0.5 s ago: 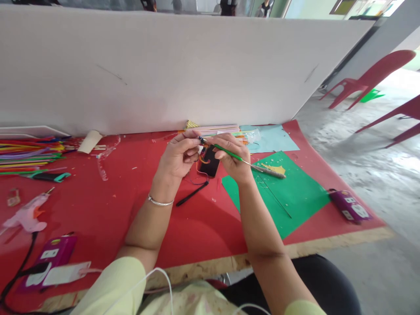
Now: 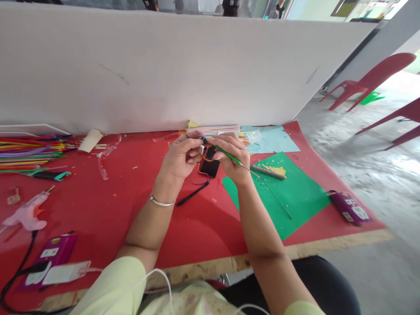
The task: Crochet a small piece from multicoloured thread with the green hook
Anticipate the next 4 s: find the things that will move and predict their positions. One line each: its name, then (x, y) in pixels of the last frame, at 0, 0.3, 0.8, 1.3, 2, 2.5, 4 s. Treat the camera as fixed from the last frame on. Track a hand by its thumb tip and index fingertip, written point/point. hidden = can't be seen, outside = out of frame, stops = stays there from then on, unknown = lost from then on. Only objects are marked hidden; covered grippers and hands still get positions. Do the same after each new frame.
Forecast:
green crochet hook: (228, 155) (231, 151) (229, 156) (234, 153) (229, 156) (223, 145) (219, 142)
left hand: (204, 143)/(201, 136) (208, 144)/(206, 132) (206, 142)/(203, 130) (209, 142)/(205, 128) (209, 143)/(207, 130) (211, 143)/(205, 129) (209, 139)/(198, 121)
right hand: (212, 159)/(207, 139) (216, 150)/(209, 140) (212, 150)/(208, 145) (220, 144)/(210, 142) (216, 150)/(208, 142) (227, 138)/(217, 138) (226, 134)/(215, 135)

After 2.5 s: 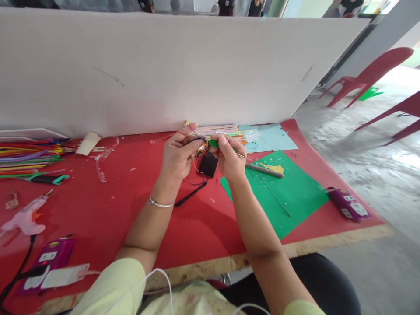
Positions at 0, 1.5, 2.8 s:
green crochet hook: (217, 144) (213, 142) (226, 149)
left hand: (205, 143)/(199, 129) (203, 139)/(192, 121) (195, 143)/(196, 131)
right hand: (220, 138)/(210, 138) (220, 133)/(210, 135) (214, 156)/(211, 142)

